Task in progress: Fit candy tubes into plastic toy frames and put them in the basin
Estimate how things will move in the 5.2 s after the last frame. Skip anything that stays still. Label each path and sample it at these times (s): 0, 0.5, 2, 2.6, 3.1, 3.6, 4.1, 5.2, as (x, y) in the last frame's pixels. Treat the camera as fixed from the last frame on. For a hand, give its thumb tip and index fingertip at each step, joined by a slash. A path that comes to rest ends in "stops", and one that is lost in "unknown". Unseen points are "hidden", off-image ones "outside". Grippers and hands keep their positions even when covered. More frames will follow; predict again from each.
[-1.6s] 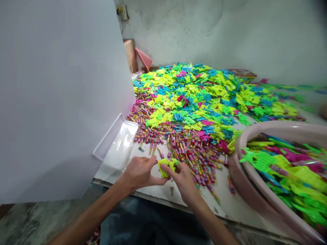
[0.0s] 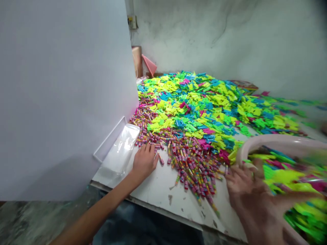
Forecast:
green plastic toy frame: hidden hidden (176, 160) (173, 162) (169, 160) (168, 172) (169, 168) (167, 175)
pink candy tube: hidden hidden (157, 153) (155, 156) (149, 153) (156, 159) (156, 159) (158, 170)
left hand: (159, 154)/(155, 149) (151, 153)/(153, 147) (163, 153)/(160, 163) (162, 156)/(158, 164) (156, 152)/(154, 156) (161, 159)/(162, 157) (160, 161)/(162, 159) (166, 184)/(158, 175)
right hand: (284, 178)/(243, 161) (194, 134)/(192, 128) (173, 156)/(172, 160) (170, 158)/(169, 161) (166, 157)/(166, 164) (173, 158)/(163, 160) (168, 162)/(166, 161) (163, 168)/(163, 171)

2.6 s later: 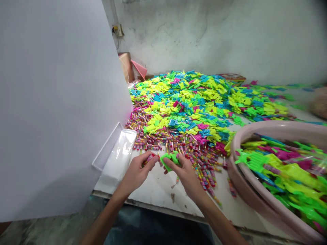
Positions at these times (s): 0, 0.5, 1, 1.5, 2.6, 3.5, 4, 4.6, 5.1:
green plastic toy frame: (169, 161) (167, 160) (165, 172) (166, 167) (165, 175) (164, 175) (162, 177) (159, 177) (158, 178)
pink candy tube: (152, 157) (146, 156) (153, 160) (153, 160) (156, 171) (153, 167) (151, 169) stops
left hand: (158, 157)/(155, 166) (152, 154)/(152, 158) (158, 160)/(159, 158) (157, 162)/(159, 160) (165, 183)/(157, 176) (166, 185)/(153, 174) (165, 186)/(152, 175) (159, 186)/(148, 175) (159, 187)/(148, 177)
right hand: (165, 157)/(165, 161) (163, 157)/(164, 164) (169, 157)/(160, 161) (165, 162)/(163, 161) (160, 168)/(161, 171) (160, 168)/(161, 172) (158, 170)/(159, 174) (156, 173)/(156, 176) (156, 173)/(155, 175)

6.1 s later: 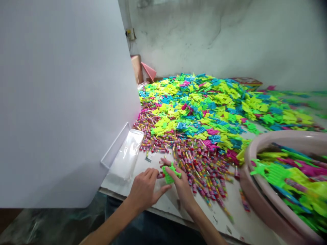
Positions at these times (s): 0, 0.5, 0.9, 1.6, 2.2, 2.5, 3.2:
green plastic toy frame: (171, 174) (169, 134) (170, 145) (172, 175) (171, 182) (172, 186) (171, 179)
pink candy tube: (160, 175) hidden hidden (141, 168) (144, 168) (146, 172) (144, 178)
yellow plastic toy frame: hidden (159, 131) (159, 125) (159, 167) (159, 174) (158, 175) (157, 180)
left hand: (166, 185)/(159, 177) (150, 175)/(151, 175) (150, 174)/(150, 172) (145, 167)/(147, 166) (142, 171)/(135, 176) (143, 172)/(147, 169) (149, 175)/(148, 173)
right hand: (167, 167)/(162, 161) (164, 133)/(163, 131) (155, 127)/(159, 125) (157, 165)/(158, 162) (159, 171)/(157, 169) (162, 170)/(156, 170) (157, 180)/(159, 173)

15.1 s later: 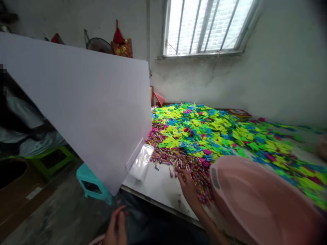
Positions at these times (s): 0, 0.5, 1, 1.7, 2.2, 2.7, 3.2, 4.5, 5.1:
yellow plastic toy frame: hidden hidden (171, 141) (171, 143) (167, 170) (170, 175) (171, 179) (173, 181) (221, 177)
pink candy tube: hidden hidden (156, 169) (160, 177) (151, 178) (159, 175) (161, 179) (165, 182) (212, 174)
left hand: (123, 212)/(124, 209) (160, 172)/(161, 166) (157, 169)/(157, 168) (162, 174)/(159, 174) (156, 171)/(157, 171) (162, 170)/(164, 170) (163, 171)/(166, 176) (173, 184)/(168, 179) (172, 170)/(175, 162)
right hand: (178, 173)/(175, 170) (199, 165)/(194, 165) (172, 145)/(171, 144) (170, 144)/(169, 144) (171, 165)/(169, 167) (168, 171)/(166, 172) (169, 171)/(169, 178) (171, 170)/(171, 175) (223, 168)/(208, 164)

